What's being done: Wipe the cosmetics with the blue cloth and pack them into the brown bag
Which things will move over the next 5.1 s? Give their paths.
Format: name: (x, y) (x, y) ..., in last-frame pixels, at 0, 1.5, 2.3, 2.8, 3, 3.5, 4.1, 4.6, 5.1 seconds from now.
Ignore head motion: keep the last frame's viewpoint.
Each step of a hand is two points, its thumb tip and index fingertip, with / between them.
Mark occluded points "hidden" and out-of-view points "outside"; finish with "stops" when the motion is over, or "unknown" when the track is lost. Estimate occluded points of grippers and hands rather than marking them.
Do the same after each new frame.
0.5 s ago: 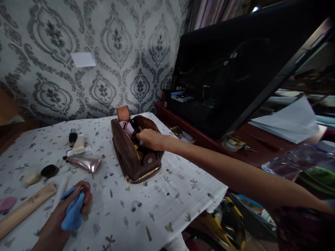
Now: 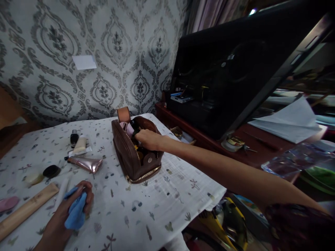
blue cloth: (76, 212) (76, 207) (71, 205) (54, 173) (58, 171) (76, 178) (93, 192) (94, 192) (97, 189)
small jar with black lid: (51, 172) (51, 172) (51, 172) hidden hidden hidden (101, 182) (104, 182) (105, 180)
left hand: (88, 185)/(90, 189) (84, 184)/(89, 185) (78, 182)/(81, 185) (53, 168)/(50, 160) (58, 169)/(56, 162) (74, 174)/(78, 160) (96, 184)/(99, 175) (95, 186)/(98, 179) (96, 190)/(101, 173)
right hand: (141, 143)/(138, 142) (141, 141)/(140, 141) (90, 195)/(100, 199) (93, 195)/(102, 197) (92, 195)/(99, 199) (95, 189)/(97, 192) (101, 189)/(93, 178) (101, 190)/(95, 181) (99, 193)/(96, 183)

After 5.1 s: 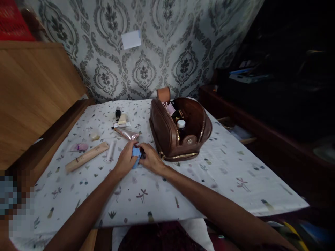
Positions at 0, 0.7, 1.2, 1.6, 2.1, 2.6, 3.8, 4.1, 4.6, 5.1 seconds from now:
blue cloth: (136, 155) (133, 154) (127, 156) (131, 154) (137, 150) (161, 145) (160, 147) (159, 148) (145, 149) (102, 140)
small jar with black lid: (141, 151) (139, 150) (132, 162) (138, 149) (144, 138) (180, 116) hidden hidden hidden hidden
left hand: (136, 156)/(140, 143) (130, 141)/(134, 142) (134, 148)/(133, 145) unknown
right hand: (138, 158)/(135, 151) (135, 157)/(134, 147) (129, 170)/(130, 157) (135, 156)/(137, 142) (146, 145)/(145, 131) (179, 122)/(180, 110) (173, 124)/(174, 116) (185, 111)/(182, 114) (172, 129)/(181, 138) (138, 161)/(142, 166)

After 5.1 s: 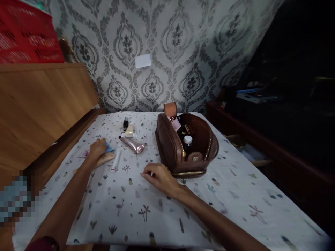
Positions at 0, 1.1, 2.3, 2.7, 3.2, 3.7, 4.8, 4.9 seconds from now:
blue cloth: (108, 149) (140, 170) (140, 180) (155, 186) (171, 163) (174, 165) (163, 170) (156, 168)
small cream-colored jar: hidden (145, 162) (147, 170) (166, 165) (193, 135) hidden (183, 145) (183, 145)
left hand: (109, 149)/(109, 142) (140, 164)/(142, 162) (145, 172)/(148, 163) (146, 160)/(153, 157) (158, 162)/(187, 151) (159, 163)/(186, 150) (155, 168)/(171, 153) (149, 167)/(162, 151)
right hand: (142, 174)/(145, 179) (142, 167)/(143, 161) (152, 160)/(145, 174) (163, 174)/(161, 162) (189, 140)/(188, 132) (184, 140)/(184, 143) (175, 173)/(183, 184) (164, 177)/(173, 187)

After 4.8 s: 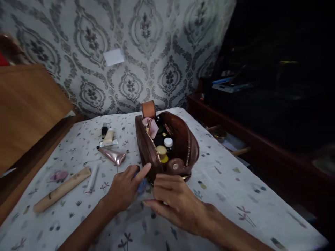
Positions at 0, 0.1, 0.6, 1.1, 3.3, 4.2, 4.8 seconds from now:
blue cloth: (141, 185) (135, 183) (108, 166) (97, 159) (113, 196) (116, 209) (120, 202)
pink cartoon-print tube: (59, 177) (59, 177) (59, 177) (59, 177) (118, 173) (122, 180) (132, 178)
metallic rose-gold tube: (113, 155) (113, 155) (113, 155) (118, 155) (121, 167) stops
left hand: (134, 182)/(148, 163) (128, 181)/(140, 161) (101, 155)/(105, 144) (100, 152)/(104, 146) (113, 168)/(117, 160) (119, 179)/(121, 174) (121, 179)/(126, 175)
right hand: (145, 199)/(157, 209) (136, 202)/(148, 211) (120, 189)/(115, 189) (122, 187)/(118, 189) (114, 191)/(120, 180) (116, 192)/(118, 179) (122, 182)/(128, 176)

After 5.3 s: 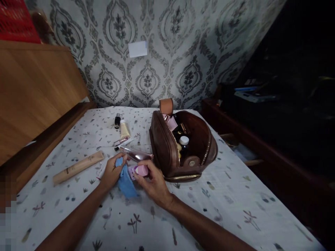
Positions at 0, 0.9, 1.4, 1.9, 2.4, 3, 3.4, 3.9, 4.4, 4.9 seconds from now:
blue cloth: (126, 181) (125, 185) (114, 187) (127, 189) (178, 213) (175, 202) (176, 202) (174, 206) (174, 211) (173, 211)
pink cartoon-print tube: (138, 172) (138, 167) (140, 172) (175, 166) (226, 142) (203, 138) (198, 138) (193, 136) (196, 137) (201, 149)
left hand: (128, 156)/(128, 163) (130, 160)/(127, 159) (123, 154)/(131, 161) (154, 164)/(158, 168) (183, 187)/(191, 165) (171, 196)/(188, 173) (173, 197)/(189, 175) (172, 196)/(190, 176) (172, 196)/(190, 176) (170, 197)/(188, 175)
right hand: (135, 174)/(137, 168) (141, 177)/(142, 162) (149, 178)/(153, 171) (186, 175)/(188, 157) (235, 146)/(243, 124) (205, 139)/(205, 134) (195, 137)/(196, 136) (195, 135)/(194, 137) (197, 135)/(197, 137) (200, 144)/(204, 147)

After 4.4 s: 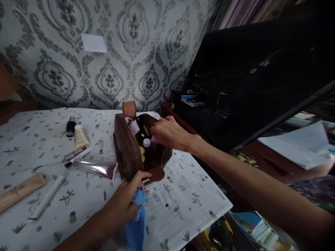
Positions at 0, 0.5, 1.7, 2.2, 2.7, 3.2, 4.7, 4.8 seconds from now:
blue cloth: (137, 222) (136, 222) (138, 196) (142, 193) (141, 194) (139, 195) (68, 172) (68, 172)
pink cartoon-print tube: (154, 139) (158, 150) (162, 148) (150, 149) (140, 149) (141, 147) hidden hidden
left hand: (136, 205)/(151, 178) (134, 207)/(150, 177) (118, 197)/(145, 173) (125, 190)/(152, 168) (125, 191)/(146, 173) (124, 191)/(146, 172) (68, 154)/(69, 153) (71, 153)/(71, 153)
right hand: (155, 136)/(155, 138) (157, 145)/(160, 148) (161, 148)/(170, 152) (143, 154)/(143, 157) (144, 152)/(138, 150) (145, 146)/(137, 139) (100, 195)/(89, 191) (99, 195)/(90, 192)

